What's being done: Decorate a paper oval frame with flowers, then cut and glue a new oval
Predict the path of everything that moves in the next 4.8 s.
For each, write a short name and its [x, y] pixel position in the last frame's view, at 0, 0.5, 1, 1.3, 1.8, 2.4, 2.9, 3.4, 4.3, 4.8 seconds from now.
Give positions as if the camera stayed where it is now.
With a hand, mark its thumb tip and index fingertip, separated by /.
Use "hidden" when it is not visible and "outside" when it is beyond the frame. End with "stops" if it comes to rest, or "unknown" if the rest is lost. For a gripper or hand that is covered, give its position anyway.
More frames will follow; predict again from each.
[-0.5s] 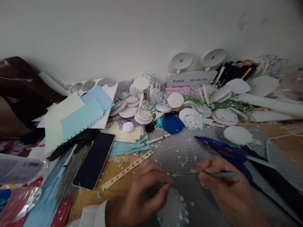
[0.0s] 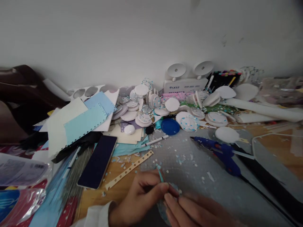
teal tweezers: [163, 184] [149, 199] [148, 200] [151, 197] [159, 189] [160, 188] [157, 199] [173, 226] [237, 203] [207, 183]
blue hot glue gun: [220, 151] [220, 151] [233, 148] [215, 157] [215, 171] [214, 172] [212, 151] stops
tiny blue paper flower: [158, 166] [159, 163] [161, 165] [163, 167] [167, 174] [167, 174] [163, 168] [159, 176] [185, 171] [175, 185]
left hand: [170, 186]/[178, 202] [161, 171]/[153, 193] [164, 173]/[153, 196] [163, 175]/[152, 198] [167, 183]/[154, 205] [167, 183]/[155, 206] [164, 179]/[163, 209] [170, 189]/[178, 214] outside/[178, 180] outside/[175, 185]

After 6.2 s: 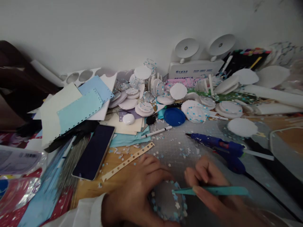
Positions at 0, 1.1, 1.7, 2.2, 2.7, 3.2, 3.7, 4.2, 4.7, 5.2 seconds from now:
teal tweezers: [213, 190] [228, 174] [232, 176] [232, 177] [228, 178] [219, 191] [205, 185] [210, 181] [208, 184] [208, 182]
flower-decorated paper oval frame: [168, 201] [170, 197] [169, 192] [169, 193] [168, 192] [167, 191] [170, 194] [172, 191] stops
left hand: outside/[178, 185] outside/[179, 181] [173, 226]/[175, 173] [174, 222]/[176, 175] [173, 218]/[177, 174] [170, 211]/[176, 174] outside/[175, 172] [176, 226]/[177, 171] [179, 222]/[174, 172] outside/[173, 169]
right hand: [195, 178]/[203, 186] [213, 162]/[224, 169] [217, 164]/[228, 171] [216, 163]/[225, 170] [213, 166]/[221, 172] [200, 177]/[207, 183] [181, 188]/[184, 203] [180, 186]/[194, 201] [180, 186]/[186, 201] [179, 185]/[189, 198]

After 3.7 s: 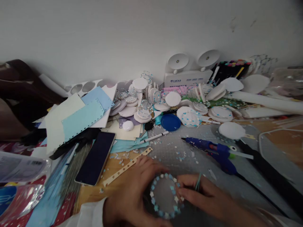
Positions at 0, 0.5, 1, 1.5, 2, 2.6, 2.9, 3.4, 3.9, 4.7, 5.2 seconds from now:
teal tweezers: [198, 184] [202, 181] [199, 183] [199, 181] [198, 183] [197, 184] [198, 183] [201, 177] [202, 179] [197, 175] [196, 172]
flower-decorated paper oval frame: [167, 195] [169, 191] [167, 190] [167, 192] [165, 191] [165, 199] [166, 198] [167, 187] [164, 188] [163, 183] [165, 180]
left hand: outside/[171, 173] [172, 223]/[171, 172] [174, 219]/[170, 173] outside/[168, 170] [171, 213]/[168, 174] outside/[174, 185] outside/[172, 182] outside/[168, 167] [160, 220]/[169, 168] [159, 207]/[166, 156] [157, 211]/[165, 157]
right hand: [176, 188]/[180, 203] [175, 186]/[188, 200] [174, 185]/[181, 200] [173, 185]/[184, 198] [174, 187]/[182, 203] [172, 190]/[183, 203] [172, 188]/[183, 203] [178, 179]/[179, 194] [178, 181]/[173, 189] [175, 177]/[179, 188] [175, 171]/[180, 183]

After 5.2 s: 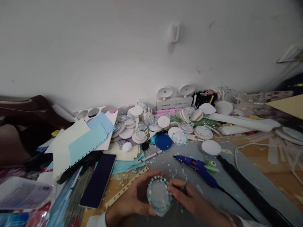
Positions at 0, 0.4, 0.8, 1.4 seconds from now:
teal tweezers: [184, 186] [182, 184] [181, 183] [189, 194]
flower-decorated paper oval frame: [159, 195] [157, 194] [155, 193] [149, 122]
left hand: [152, 219]/[159, 175] [157, 224]/[157, 176] [156, 220]/[154, 176] [155, 126]/[146, 114]
right hand: [167, 186]/[172, 198] [165, 184]/[169, 196] [166, 182]/[168, 195] [169, 188]/[177, 203]

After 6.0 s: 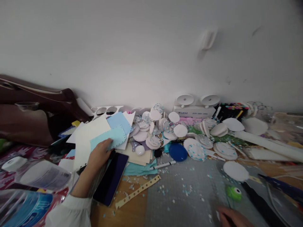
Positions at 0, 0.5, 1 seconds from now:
light blue sheet with punched edge: [109, 137] [117, 129] [116, 129]
cream paper sheet: [89, 134] [103, 122] [100, 125]
left hand: [113, 146]/[112, 141] [109, 135]/[111, 130] [118, 141]/[117, 135]

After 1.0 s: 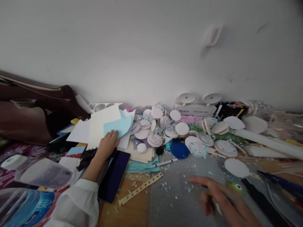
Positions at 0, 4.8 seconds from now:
light blue sheet with punched edge: [117, 127] [100, 147]
cream paper sheet: [100, 122] [84, 138]
white marker pen: [165, 163] [237, 172]

